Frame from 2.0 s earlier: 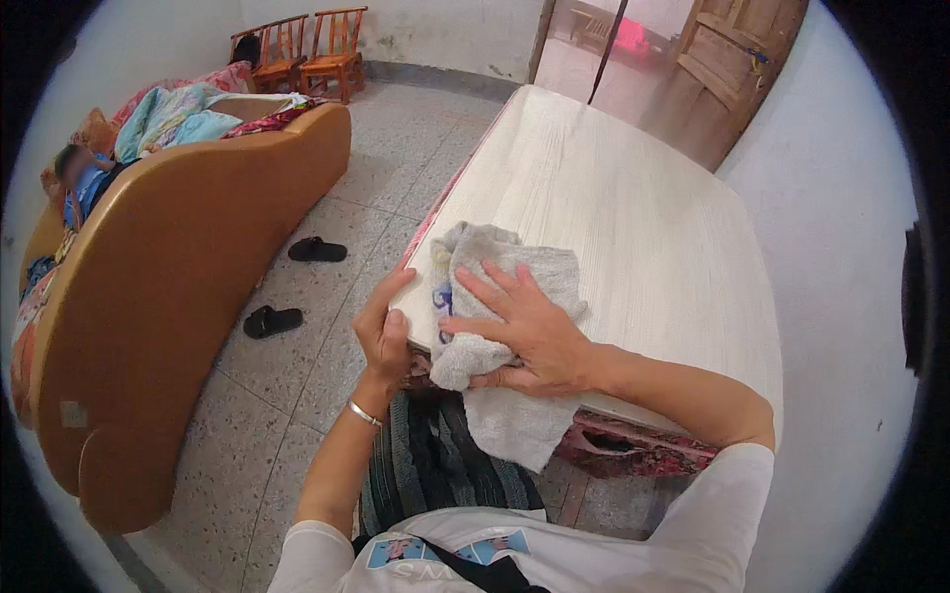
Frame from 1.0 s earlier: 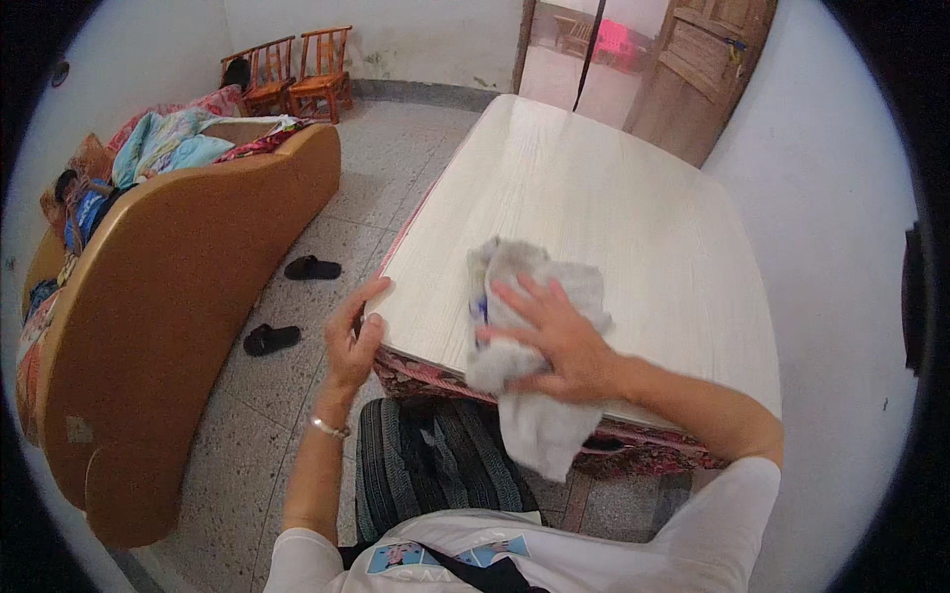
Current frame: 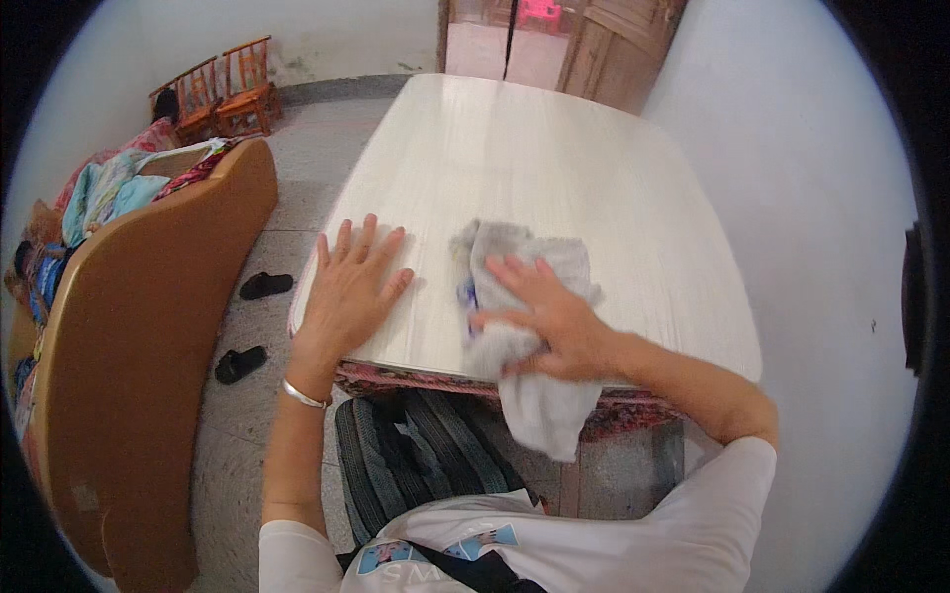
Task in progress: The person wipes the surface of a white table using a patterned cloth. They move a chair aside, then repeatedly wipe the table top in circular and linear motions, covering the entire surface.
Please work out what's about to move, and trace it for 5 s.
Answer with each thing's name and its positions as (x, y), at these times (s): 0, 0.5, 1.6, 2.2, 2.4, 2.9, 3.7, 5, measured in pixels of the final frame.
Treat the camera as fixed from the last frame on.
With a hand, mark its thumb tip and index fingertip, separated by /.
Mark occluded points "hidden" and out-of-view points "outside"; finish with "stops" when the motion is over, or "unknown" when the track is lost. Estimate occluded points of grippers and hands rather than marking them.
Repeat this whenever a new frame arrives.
light grey patterned cloth: (530, 314) (601, 187) (662, 205) (693, 315) (693, 249) (725, 324) (694, 215) (645, 184)
right hand: (507, 358)/(476, 309) (577, 178)/(596, 149) (639, 193)/(659, 172) (671, 317)/(681, 274) (682, 232)/(703, 213) (717, 310)/(738, 278) (682, 199)/(706, 190) (620, 171)/(643, 157)

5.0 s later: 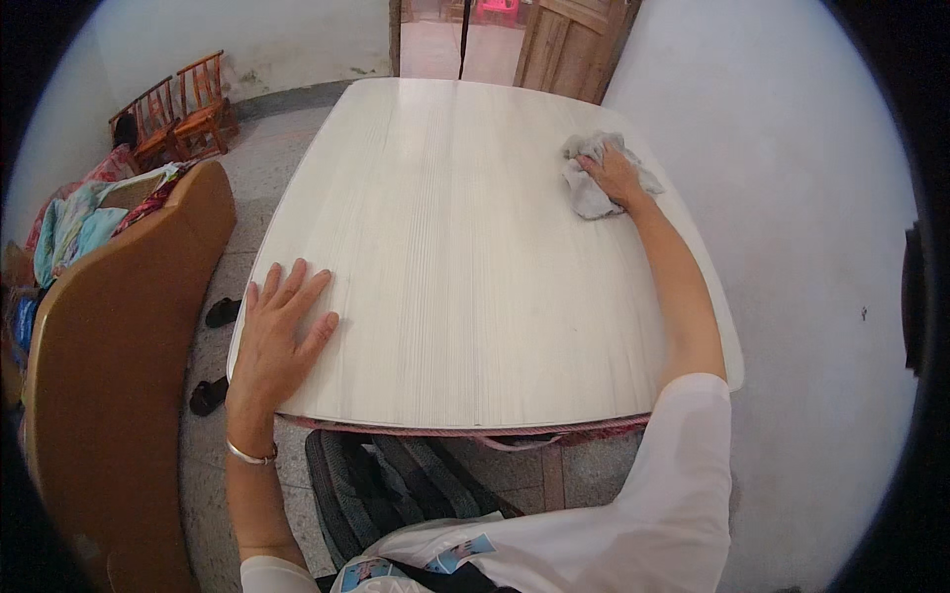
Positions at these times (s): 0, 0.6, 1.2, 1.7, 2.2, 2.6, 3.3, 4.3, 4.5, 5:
light grey patterned cloth: (603, 173) (557, 298) (561, 270) (698, 312) (502, 346) (713, 342) (669, 349) (306, 292) (280, 321) (364, 129)
right hand: (574, 163)/(600, 145) (550, 335)/(570, 272) (524, 318)/(523, 259) (681, 345)/(699, 290) (497, 401)/(490, 358) (692, 362)/(709, 334) (654, 384)/(672, 341) (324, 347)/(286, 296) (316, 371)/(259, 339) (347, 147)/(347, 118)

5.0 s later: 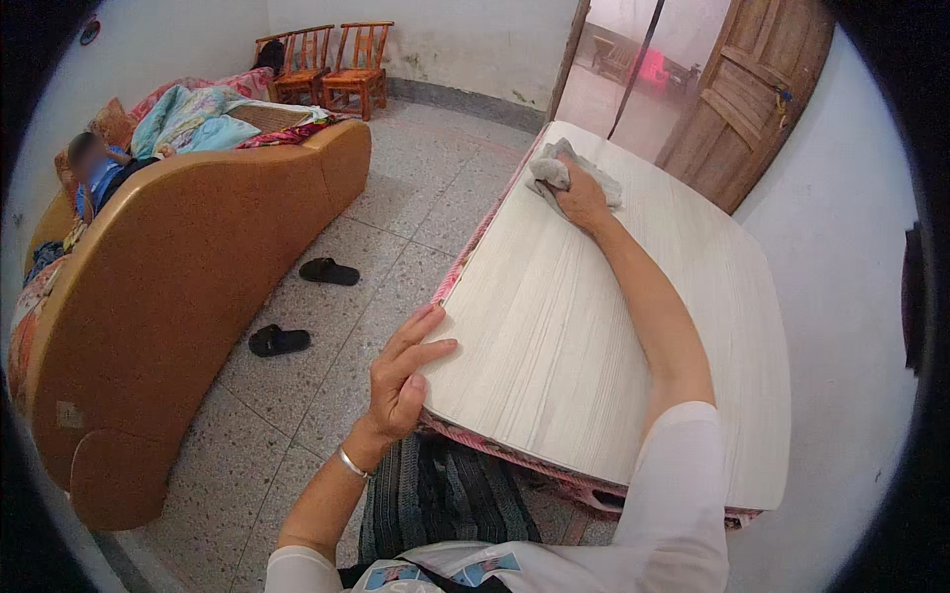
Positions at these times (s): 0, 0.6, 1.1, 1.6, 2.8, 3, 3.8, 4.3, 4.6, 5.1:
light grey patterned cloth: (567, 178) (535, 194) (552, 193) (564, 310) (672, 312) (702, 259) (723, 347) (707, 334) (712, 442) (753, 322)
left hand: (433, 383)/(450, 341) (434, 385)/(448, 349) (431, 384)/(445, 347) (428, 378)/(442, 342) (412, 377)/(426, 338) (413, 377)/(430, 340) (407, 373)/(425, 334) (401, 370)/(420, 330) (398, 363)/(419, 322) (393, 364)/(416, 323)
right hand: (547, 188)/(553, 159) (517, 218)/(517, 177) (539, 215)/(542, 180) (562, 371)/(549, 318) (656, 344)/(665, 301) (686, 266)/(698, 240) (707, 373)/(720, 336) (685, 356)/(700, 319) (686, 469)/(705, 431) (737, 322)/(755, 306)

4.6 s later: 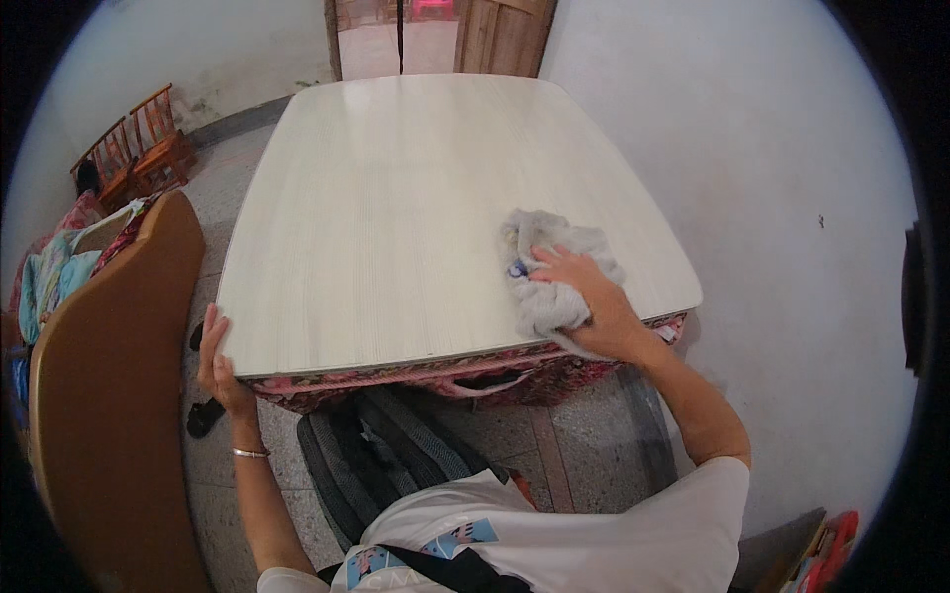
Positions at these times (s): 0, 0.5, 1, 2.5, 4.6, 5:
light grey patterned cloth: (557, 274) (571, 148) (649, 266) (377, 303) (280, 313) (269, 183)
left hand: (221, 357)/(225, 318) (219, 360)/(223, 320) (216, 359)/(220, 320) (222, 354)/(224, 316) (240, 349)/(232, 314) (244, 345)/(217, 304)
right hand: (549, 316)/(536, 268) (550, 156)/(567, 133) (628, 284)/(640, 240) (349, 360)/(339, 305) (332, 367)/(271, 341) (272, 206)/(252, 178)

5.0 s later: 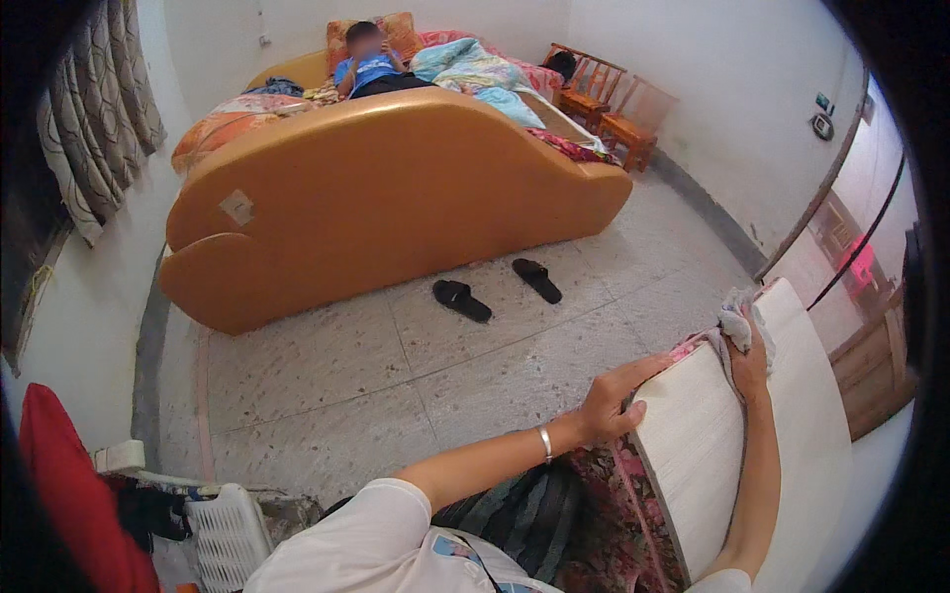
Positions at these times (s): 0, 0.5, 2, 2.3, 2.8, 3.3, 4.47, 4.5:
light grey patterned cloth: (738, 329) (683, 364) (777, 349) (706, 419) (771, 346) (766, 344) (777, 440) (764, 455)
left hand: (640, 405)/(661, 359) (632, 397)/(642, 345) (635, 414)/(659, 377) (644, 376)/(652, 365) (685, 398)/(691, 355) stops
right hand: (722, 344)/(734, 308) (669, 394)/(671, 353) (769, 353)/(780, 334) (685, 464)/(699, 417) (756, 347)/(772, 322) (745, 351)/(766, 328) (755, 456)/(783, 421) (743, 477)/(769, 437)

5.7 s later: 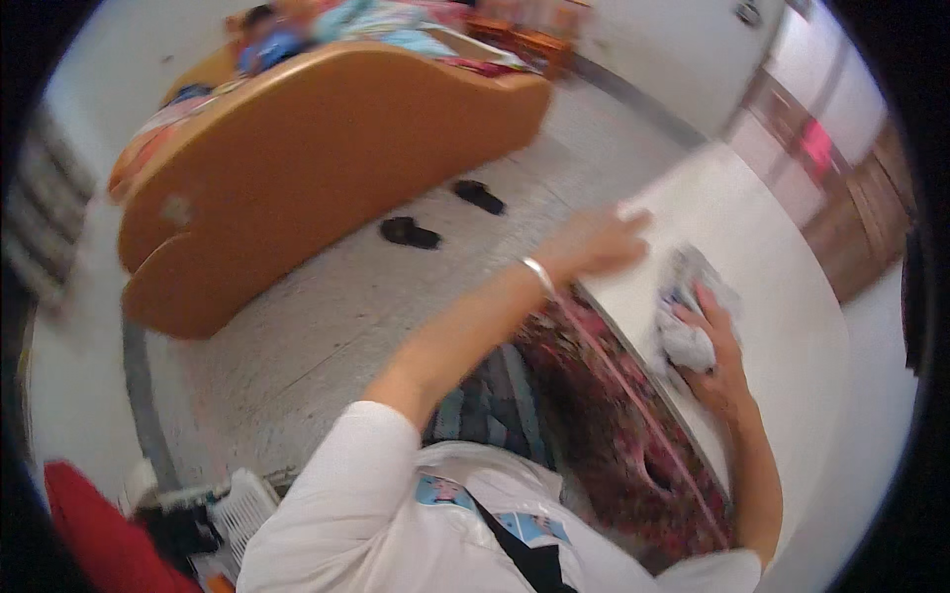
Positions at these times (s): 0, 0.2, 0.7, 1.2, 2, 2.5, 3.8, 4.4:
light grey patterned cloth: (693, 314) (738, 355) (778, 378) (800, 464) (778, 536) (658, 338) (702, 318) (697, 326)
left hand: (643, 254)/(643, 223) (630, 243)/(631, 213) (632, 243)/(636, 214) (627, 238)/(633, 210) (632, 238)/(639, 211) (631, 236)/(639, 210) (701, 367)/(717, 317) (688, 365)/(710, 339)
right hand: (676, 370)/(684, 314) (722, 393)/(740, 343) (750, 387)/(784, 365) (780, 471)/(809, 459) (761, 529)/(792, 522) (603, 365)/(640, 322) (822, 397)/(830, 386) (826, 433)/(828, 429)

